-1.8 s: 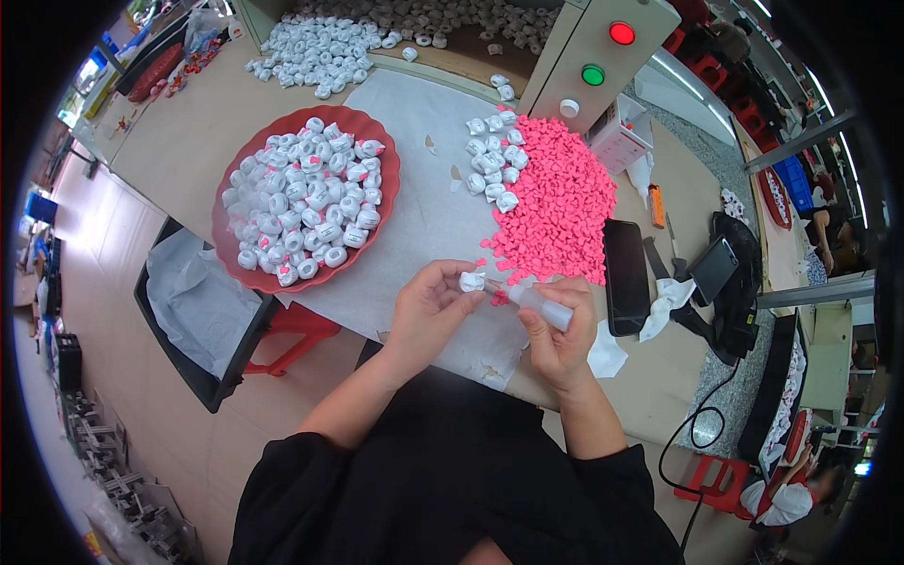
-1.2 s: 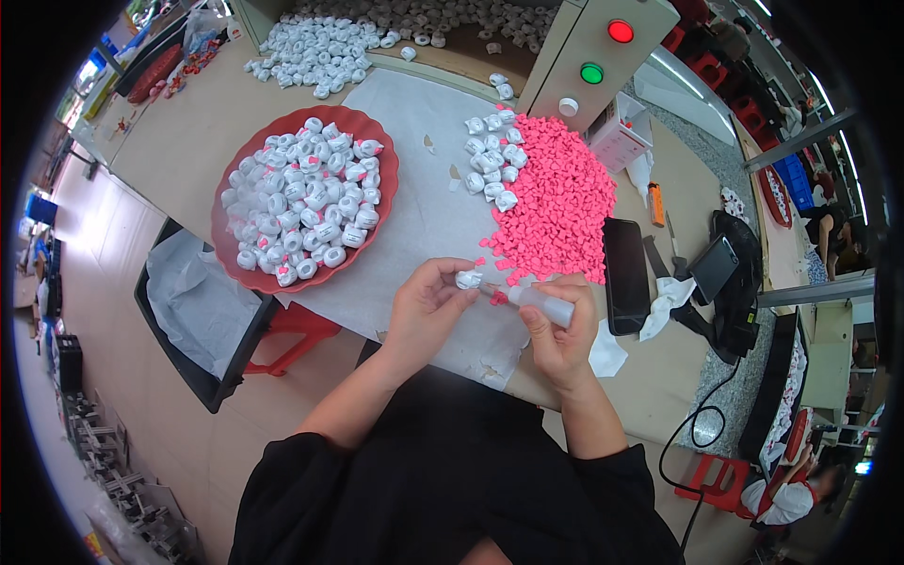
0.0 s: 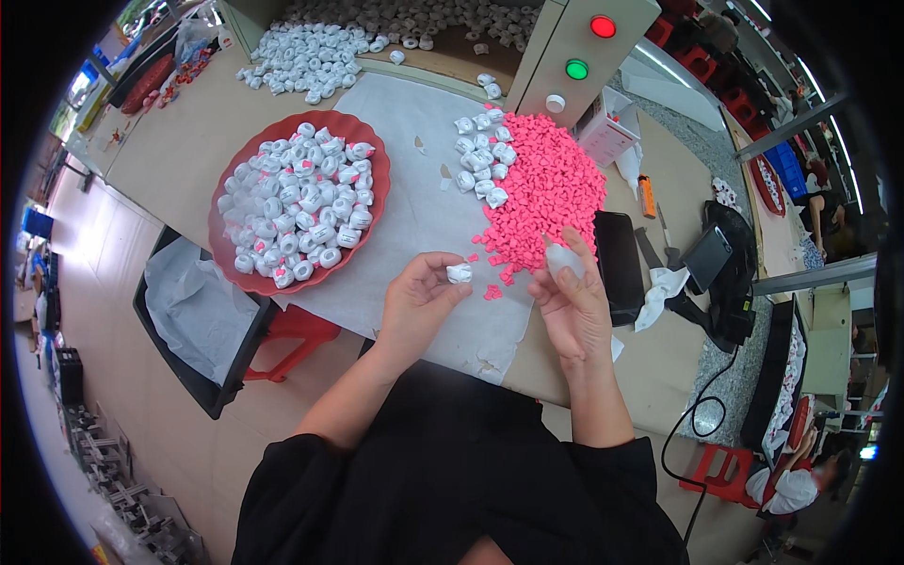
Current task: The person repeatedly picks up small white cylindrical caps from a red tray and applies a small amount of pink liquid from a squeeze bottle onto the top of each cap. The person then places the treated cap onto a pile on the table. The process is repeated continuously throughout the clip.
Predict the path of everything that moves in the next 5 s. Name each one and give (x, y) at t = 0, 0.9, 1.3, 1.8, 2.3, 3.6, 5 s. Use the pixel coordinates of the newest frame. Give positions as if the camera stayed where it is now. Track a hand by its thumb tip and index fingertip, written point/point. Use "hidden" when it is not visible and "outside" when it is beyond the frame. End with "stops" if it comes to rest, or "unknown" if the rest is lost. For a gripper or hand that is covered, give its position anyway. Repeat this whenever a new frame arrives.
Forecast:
translucent squeeze bottle: (564, 261) (523, 300) (525, 289) (544, 300) (542, 298) (521, 320) (529, 311)
small white cap: (459, 273) (456, 269) (457, 271) (488, 285) stops
left hand: (467, 289)/(464, 262) (463, 284)/(458, 257) (465, 285)/(460, 259) (489, 299)/(494, 272) (485, 305)/(496, 281) (480, 301)/(492, 286) (481, 298)/(494, 278)
right hand: (558, 274)/(567, 245) (500, 300)/(507, 290) (508, 294)/(511, 282) (511, 301)/(509, 290) (504, 300)/(505, 291) (494, 310)/(496, 301) (497, 301)/(496, 292)

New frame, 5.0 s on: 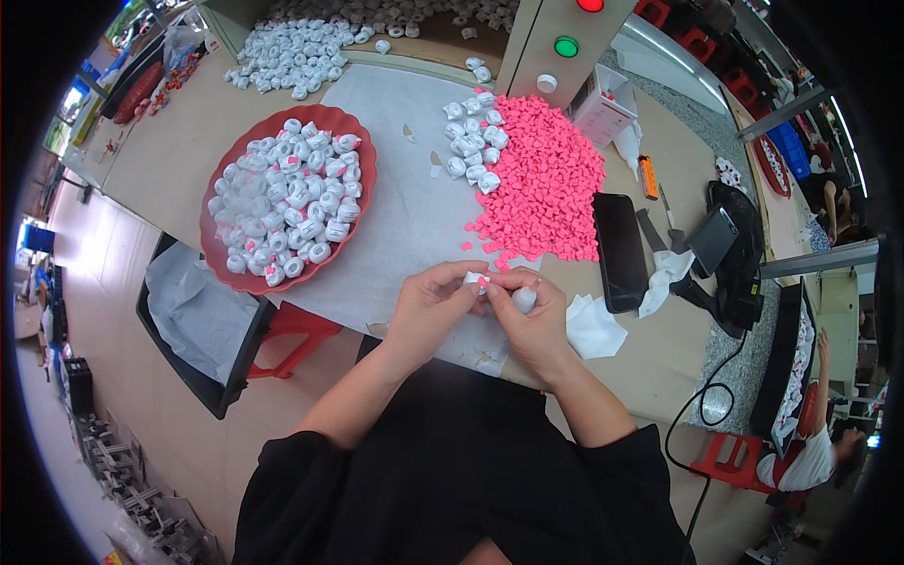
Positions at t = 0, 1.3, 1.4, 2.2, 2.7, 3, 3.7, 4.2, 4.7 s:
translucent squeeze bottle: (524, 299) (530, 292) (530, 292) (534, 295) (535, 287) (534, 288) (523, 303) (527, 297) (541, 276)
small white cap: (476, 280) (480, 281) (481, 281) (481, 280) (483, 281) (483, 283) (476, 279) (452, 266) (206, 193)
tiny pink plastic piece: (483, 284) (488, 276) (489, 277) (485, 288) (489, 277) (490, 278) (481, 283) (461, 269) hidden
left hand: (474, 288)/(487, 267) (470, 278)/(480, 266) (470, 278)/(480, 266) (474, 294)/(472, 273) (474, 282)/(483, 269) (472, 280)/(484, 270) (477, 288)/(481, 269) (444, 272)/(446, 252) (455, 178)/(454, 151)
right hand: (491, 290)/(489, 281) (504, 280)/(497, 281) (503, 280)/(497, 281) (496, 292)/(491, 277) (502, 284)/(492, 278) (500, 283)/(492, 277) (492, 293)/(490, 280) (496, 289)/(498, 268) (539, 269)/(530, 251)

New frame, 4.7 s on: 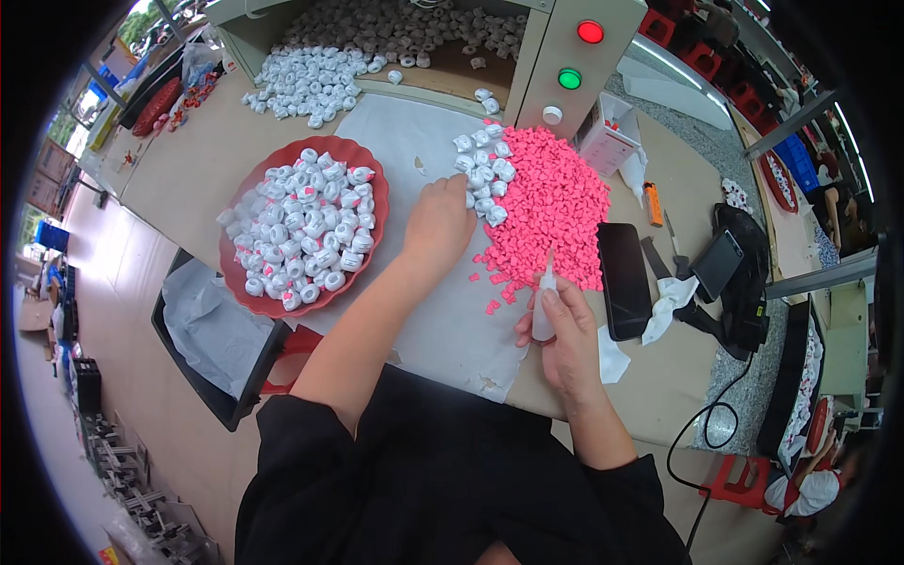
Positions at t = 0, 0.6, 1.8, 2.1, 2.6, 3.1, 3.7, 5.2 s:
translucent squeeze bottle: (545, 307) (570, 294) (547, 316) (548, 316) (545, 321) (543, 326) (547, 323) (570, 297)
small white cap: hidden (469, 290) (474, 300) (476, 302) (476, 303) (474, 302) (474, 303) (450, 296)
left hand: (466, 209)/(464, 183) (470, 302)/(468, 273) unknown
right hand: (544, 300)/(536, 283) (574, 297)/(575, 280) (535, 321)/(547, 305) (534, 321)/(547, 305) (522, 325)/(544, 306) (517, 331)/(544, 309) (525, 327)/(547, 308) (552, 311)/(562, 285)

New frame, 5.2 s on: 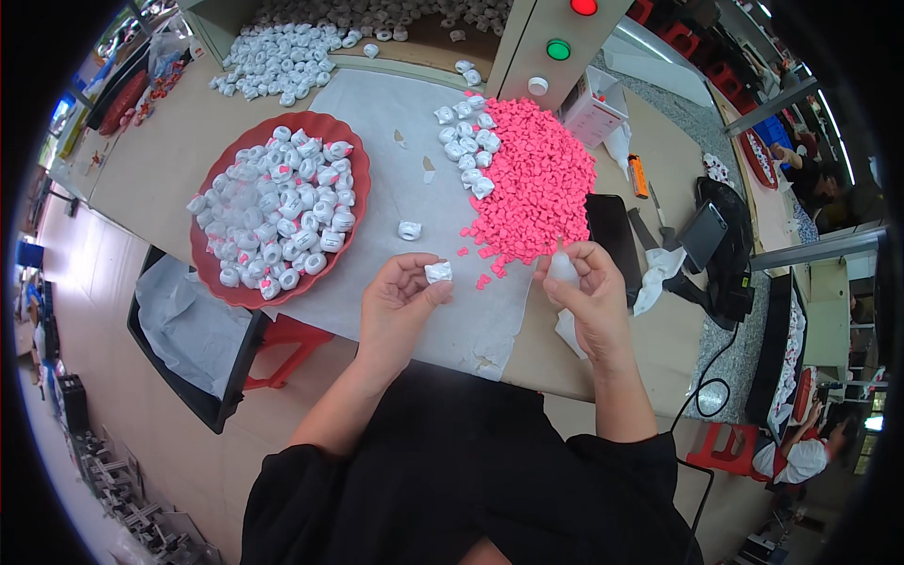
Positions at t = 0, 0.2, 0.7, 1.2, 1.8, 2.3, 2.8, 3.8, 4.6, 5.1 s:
translucent squeeze bottle: (564, 270) (537, 288) (504, 284) (546, 279) (520, 289) (519, 286) (517, 291) (510, 300) (516, 289) (508, 304)
small white cap: (438, 273) (432, 273) (433, 274) (453, 278) (470, 281) (470, 284) (467, 284) stops
left hand: (448, 286)/(438, 262) (443, 286)/(433, 263) (442, 289)/(432, 264) (459, 295)/(455, 265) (468, 293)/(474, 267) (465, 295)/(474, 271) (467, 294)/(476, 273) (466, 283)/(476, 267) stops
right hand: (546, 285)/(554, 257) (523, 292)/(518, 276) (509, 291)/(493, 282) (507, 283)/(507, 275) (486, 290)/(490, 276) (484, 291)/(482, 275) (482, 293)/(477, 285) (481, 291)/(479, 276) (484, 283)/(478, 272) (481, 298)/(479, 278)

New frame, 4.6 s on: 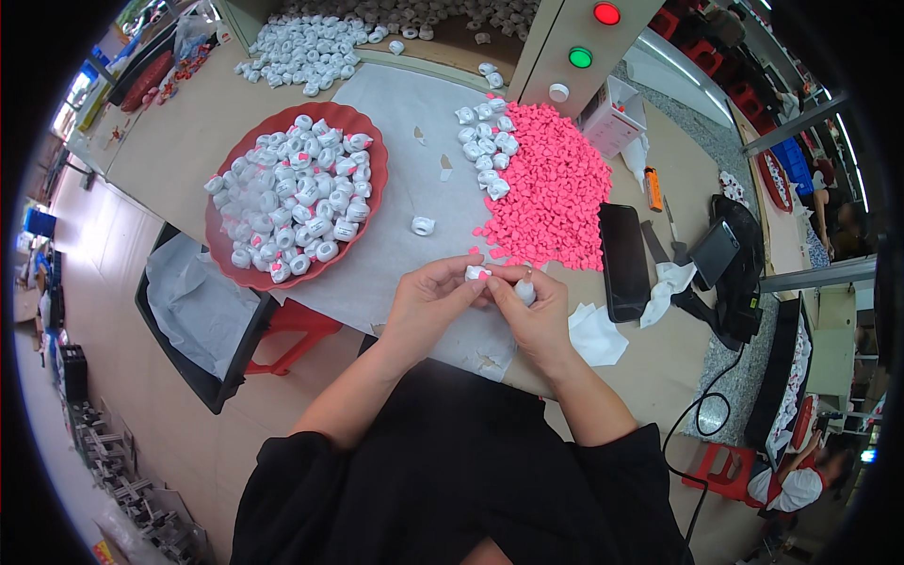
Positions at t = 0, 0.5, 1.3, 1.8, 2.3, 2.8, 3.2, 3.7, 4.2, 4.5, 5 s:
translucent squeeze bottle: (524, 291) (515, 306) (522, 300) (529, 301) (529, 300) (531, 302) (528, 297) (537, 285) (524, 305) (540, 282) (560, 259)
small white cap: (477, 274) (473, 278) (478, 278) (487, 283) (487, 283) (485, 282) (480, 276) (488, 279) (479, 283) (335, 203) hidden
small white cap: (422, 226) (422, 226) (422, 226) (422, 226) (422, 226) (422, 226) (422, 226) (422, 226) (422, 226) (422, 226) (444, 244)
left hand: (475, 282)/(484, 259) (475, 287)/(484, 263) (475, 291)/(479, 260) (480, 296)/(485, 271) (484, 300)/(491, 275) (481, 299)/(487, 278) (478, 282)/(490, 263) (481, 278)/(495, 267) (476, 287)/(489, 266) (355, 220)/(347, 191) (445, 258)/(443, 227)
right hand: (493, 282)/(487, 271) (489, 298)/(488, 277) (493, 290)/(488, 273) (498, 292)/(494, 279) (498, 293)/(493, 279) (497, 295)/(493, 276) (497, 288)/(492, 272) (505, 280)/(498, 275) (491, 297)/(491, 278) (517, 276)/(524, 256) (568, 257)/(561, 235)

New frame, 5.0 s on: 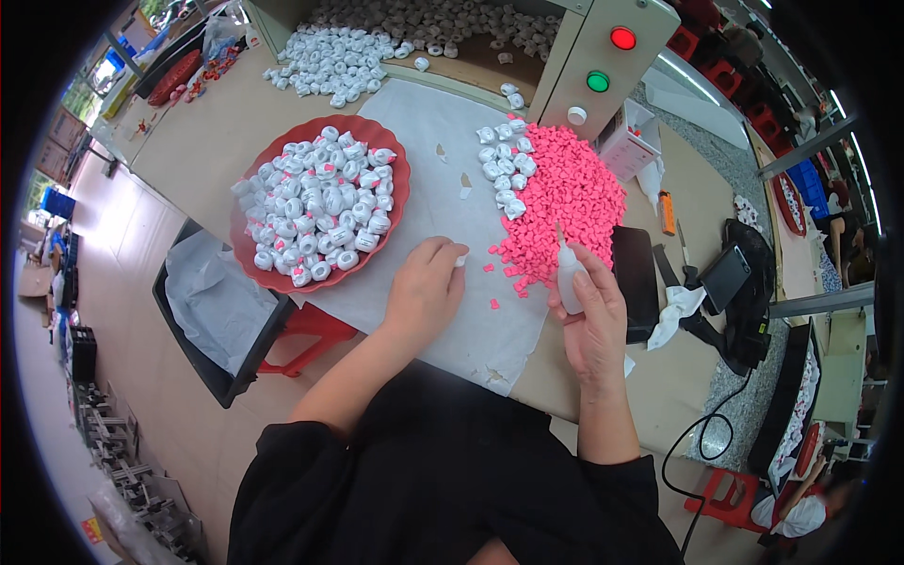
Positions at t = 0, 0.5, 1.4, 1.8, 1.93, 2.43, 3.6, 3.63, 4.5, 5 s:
translucent squeeze bottle: (571, 280) (567, 296) (555, 303) (554, 303) (553, 305) (550, 309) (555, 306) (555, 306) (557, 304) (540, 295)
small white cap: (460, 260) (480, 278) (482, 281) (483, 283) (483, 284) (483, 283) (482, 282) (482, 282) (438, 270) (450, 277)
left hand: (461, 273)/(460, 243) (486, 290)/(485, 261) (489, 293)/(485, 270) (489, 294)/(485, 271) (491, 295)/(486, 271) (492, 297)/(484, 271) (488, 295)/(483, 271) (488, 296)/(483, 271) (449, 286)/(439, 260) (453, 291)/(450, 267)
right hand: (579, 277)/(573, 256) (558, 298)/(567, 280) (538, 308)/(554, 290) (534, 309)/(553, 289) (531, 310)/(553, 289) (526, 314)/(553, 294) (533, 311)/(553, 292) (533, 311)/(553, 292) (539, 305)/(529, 296) (507, 303)/(503, 294)

